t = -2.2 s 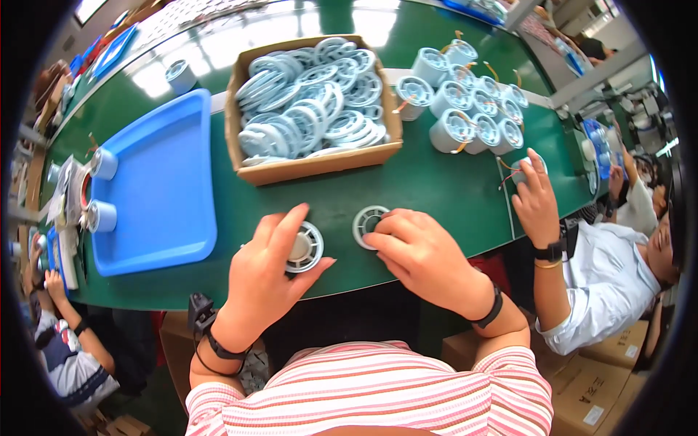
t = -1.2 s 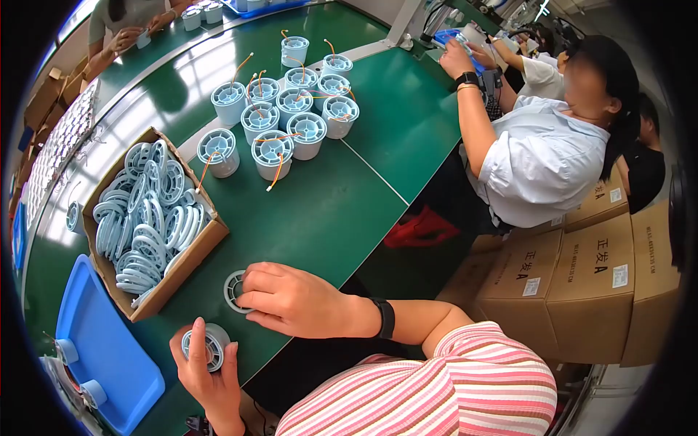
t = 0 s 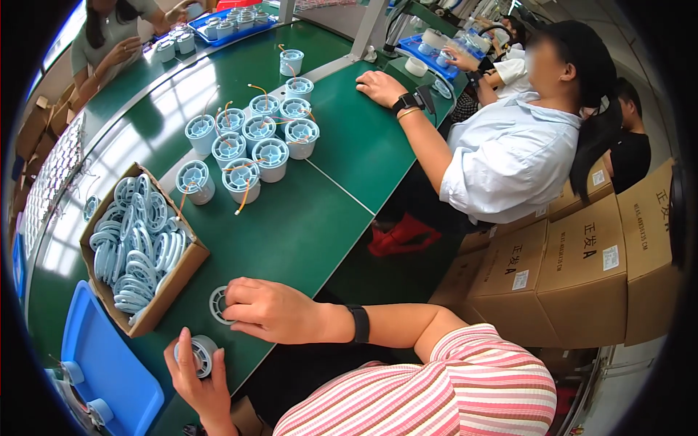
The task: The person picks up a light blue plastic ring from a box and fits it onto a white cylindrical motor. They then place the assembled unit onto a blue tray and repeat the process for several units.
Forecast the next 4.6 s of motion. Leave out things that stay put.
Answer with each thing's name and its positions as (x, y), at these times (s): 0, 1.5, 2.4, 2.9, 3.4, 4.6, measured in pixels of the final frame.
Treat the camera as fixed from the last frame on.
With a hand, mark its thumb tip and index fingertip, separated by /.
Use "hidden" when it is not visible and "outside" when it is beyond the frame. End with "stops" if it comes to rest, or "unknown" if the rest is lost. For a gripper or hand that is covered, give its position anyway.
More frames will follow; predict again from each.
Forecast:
white cylindrical motor: (197, 356) (220, 360) (232, 344) (242, 346) (232, 350) (104, 407)
light blue spoked plastic ring: (226, 304) (237, 306) (231, 333) (231, 352) (234, 350) (102, 415)
left hand: (220, 352)/(185, 329) (244, 368)/(198, 333) (249, 360)/(213, 318) (254, 359)/(229, 320) (226, 356)/(229, 323) (120, 417)/(86, 399)
right hand: (237, 330)/(231, 318) (255, 325)/(226, 289) (254, 349)/(213, 307) (258, 359)/(208, 340) (260, 358)/(212, 343) (336, 165)/(335, 128)

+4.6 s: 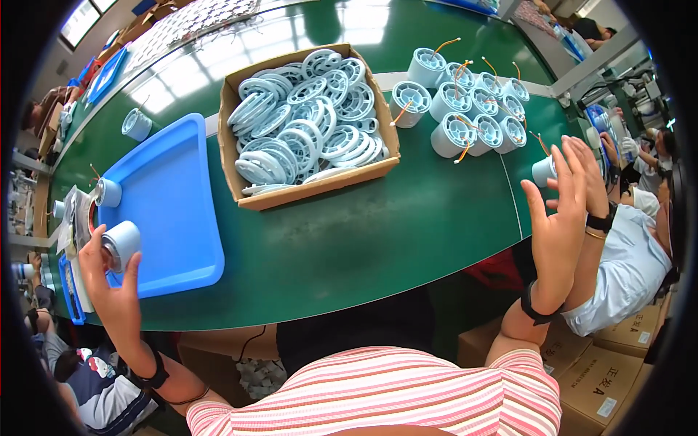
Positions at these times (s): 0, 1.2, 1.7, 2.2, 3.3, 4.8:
white cylindrical motor: (545, 171) (321, 278) (323, 279) (371, 279) (395, 258) hidden
light blue spoked plastic ring: hidden (389, 246) (390, 247) (349, 282) (396, 261) hidden
left hand: (133, 263)/(106, 226) (335, 302)/(318, 239) (339, 305)/(323, 244) (361, 304)/(359, 250) (338, 291)/(330, 246) (321, 307)/(290, 262)
right hand: (528, 179)/(546, 151) (400, 260)/(399, 217) (388, 268)/(398, 212) (366, 302)/(336, 243) (403, 273)/(391, 243) (420, 232)/(398, 230)

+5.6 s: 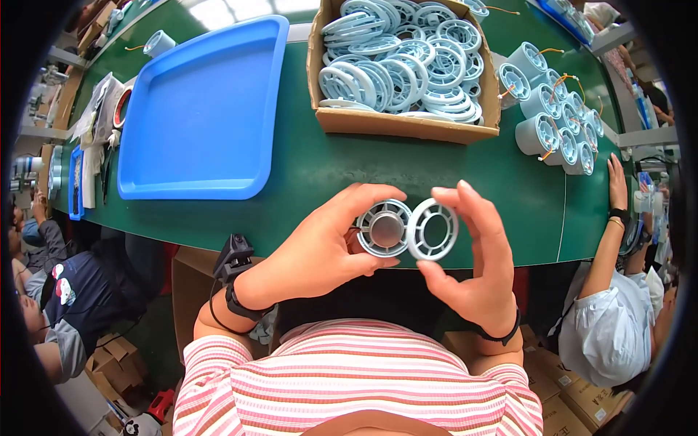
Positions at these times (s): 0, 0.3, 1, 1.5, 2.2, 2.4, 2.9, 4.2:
white cylindrical motor: (385, 229) (392, 242) (395, 252) (395, 252) (371, 247) (378, 247) (405, 247) (407, 248)
light blue spoked plastic ring: (432, 230) (394, 243) (398, 253) (396, 254) (373, 247) (379, 248) (407, 248) (409, 249)
left hand: (393, 259)/(398, 196) (398, 269)/(409, 214) (388, 281)/(410, 227) (388, 256)/(405, 223) (361, 241)/(378, 217) (369, 250)/(382, 219) (378, 207)/(411, 216) (389, 240)/(407, 210)
right hand: (422, 255)/(449, 180) (404, 269)/(399, 191) (406, 281)/(395, 217) (401, 280)/(390, 219) (366, 284)/(375, 233) (373, 282)/(388, 224) (394, 279)/(415, 218) (402, 270)/(403, 229)

